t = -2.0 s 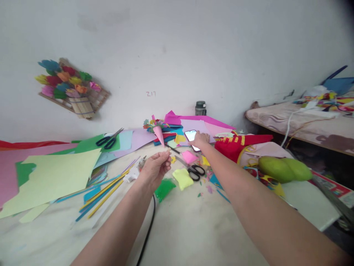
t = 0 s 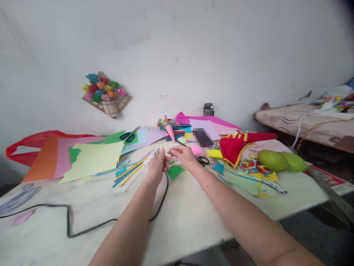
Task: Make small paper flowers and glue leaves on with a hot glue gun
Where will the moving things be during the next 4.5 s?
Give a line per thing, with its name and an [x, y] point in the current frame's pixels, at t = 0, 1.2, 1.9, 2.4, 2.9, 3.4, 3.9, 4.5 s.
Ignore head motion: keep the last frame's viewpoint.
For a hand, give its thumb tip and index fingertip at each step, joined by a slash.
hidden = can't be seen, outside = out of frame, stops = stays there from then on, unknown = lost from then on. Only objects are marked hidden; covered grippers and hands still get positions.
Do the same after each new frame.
small pink paper flower: [166, 150] [173, 151] [176, 150] [176, 150] [178, 147] stops
left hand: [165, 149]/[169, 159] [169, 153]/[170, 151] [156, 147]/[159, 165] [163, 150]/[163, 155] [154, 146]/[150, 160] [158, 148]/[158, 150] [158, 149]/[155, 154] [155, 147]/[155, 156]
right hand: [171, 151]/[170, 151] [174, 149]/[175, 151] [176, 150]/[175, 149] [175, 149]/[178, 151] [178, 146]/[181, 152] [179, 147]/[179, 151] [180, 148]/[178, 149] [180, 150]/[179, 150]

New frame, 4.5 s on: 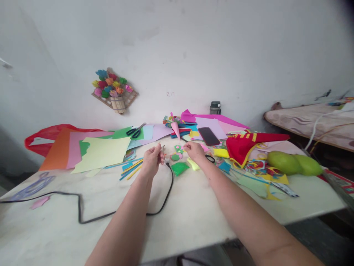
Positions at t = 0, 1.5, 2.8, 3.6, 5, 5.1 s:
white hot glue gun: [165, 158] [165, 158] [165, 158] [154, 156] [179, 130] [179, 132]
small pink paper flower: [183, 146] [184, 152] [185, 153] hidden hidden hidden
left hand: [161, 143]/[161, 152] [163, 145]/[166, 153] [156, 145]/[156, 150] [134, 139]/[139, 152] [158, 154]/[157, 156] [166, 155]/[163, 158]
right hand: [185, 148]/[184, 148] [186, 152]/[185, 154] [186, 148]/[187, 150] [158, 163]/[161, 156] [177, 134]/[176, 136] [178, 137]/[177, 137]

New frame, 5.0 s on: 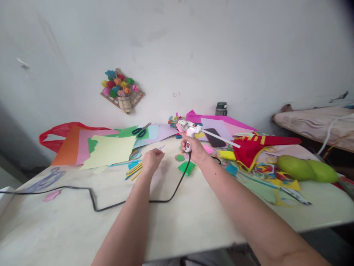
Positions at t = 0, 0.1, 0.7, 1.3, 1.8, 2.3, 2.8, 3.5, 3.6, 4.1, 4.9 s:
white hot glue gun: [190, 131] [189, 133] [192, 137] [196, 137] [196, 136] [194, 137] [190, 139] [185, 141] stops
green paper leaf cutout: [180, 157] [180, 157] [180, 157] [178, 156] [177, 155] [177, 155] [176, 153] [177, 154] [177, 153] [174, 150] [170, 150]
left hand: [164, 154]/[162, 155] [172, 155]/[169, 158] [180, 159]/[175, 160] [176, 156]/[173, 158] [174, 155]/[171, 153] [175, 155]/[172, 155] [174, 153]/[172, 154] [175, 154]/[173, 155] [174, 152]/[173, 152] [173, 150]/[171, 152] [169, 151]/[168, 149]
right hand: [183, 134]/[182, 136] [184, 138]/[183, 138] [187, 146]/[186, 142] [189, 144]/[189, 141] [190, 143]/[190, 142] [188, 146]/[188, 143] [183, 150]/[184, 144] [181, 151]/[182, 149] [181, 151]/[183, 148] [179, 149]/[181, 144] [181, 147]/[182, 148]

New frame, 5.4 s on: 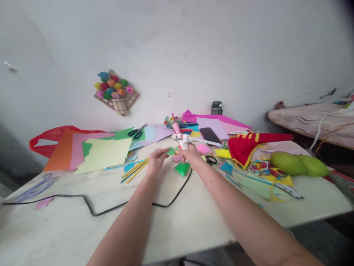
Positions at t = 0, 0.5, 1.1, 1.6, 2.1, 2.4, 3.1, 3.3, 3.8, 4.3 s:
green paper leaf cutout: [171, 151] [172, 150] [162, 149] stops
left hand: [169, 152]/[169, 149] [172, 152]/[171, 155] [163, 150]/[161, 151] stops
right hand: [176, 151]/[179, 147] [176, 151]/[178, 145] [176, 148]/[177, 155] [175, 150]/[178, 154] [174, 151]/[178, 154] [174, 151]/[178, 155] [174, 151]/[178, 155] [174, 151]/[178, 156] [174, 151]/[178, 156] [174, 151]/[177, 154]

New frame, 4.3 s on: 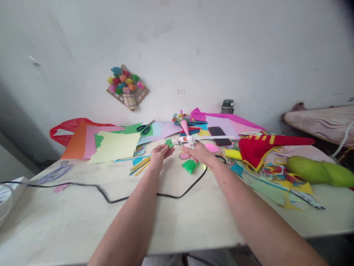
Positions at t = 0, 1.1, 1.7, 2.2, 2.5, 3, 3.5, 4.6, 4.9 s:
white hot glue gun: [186, 140] [187, 140] [186, 140] [187, 140] [186, 140] [187, 140] [186, 140] [171, 148] [168, 150]
green paper leaf cutout: [169, 143] [170, 144] [170, 144] [170, 144] [169, 143] [170, 144] [169, 144] [147, 133] [146, 129]
left hand: [170, 146]/[168, 147] [171, 146]/[169, 147] [171, 146]/[169, 147] [171, 146]/[168, 147] [170, 146]/[168, 147] [170, 146]/[168, 147] [170, 146]/[167, 147] [148, 137]/[147, 138] [146, 134]/[144, 135]

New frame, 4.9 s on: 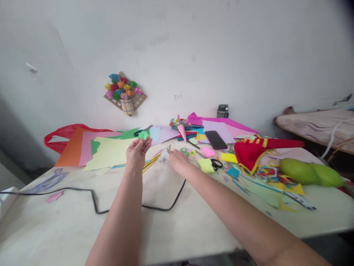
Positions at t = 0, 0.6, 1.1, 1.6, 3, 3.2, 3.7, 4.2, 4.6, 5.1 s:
white hot glue gun: [165, 155] [175, 166] stops
green paper leaf cutout: [144, 135] [171, 147] [173, 149] [176, 151] stops
left hand: [144, 140]/[141, 141] [171, 149]/[168, 150] [174, 151]/[171, 152] [177, 154]/[173, 155] [179, 154]/[175, 155] [179, 154]/[176, 154] [176, 154]/[176, 149] [176, 154]/[177, 149] [177, 152]/[175, 151] [178, 153]/[175, 152]
right hand: [171, 162]/[171, 156] [195, 151]/[195, 152] [196, 156]/[197, 156] [184, 149]/[183, 149] [184, 145]/[183, 144] [184, 145]/[183, 145] [184, 146]/[183, 144] [182, 149]/[182, 149] [182, 150]/[182, 150] [180, 151]/[181, 151]

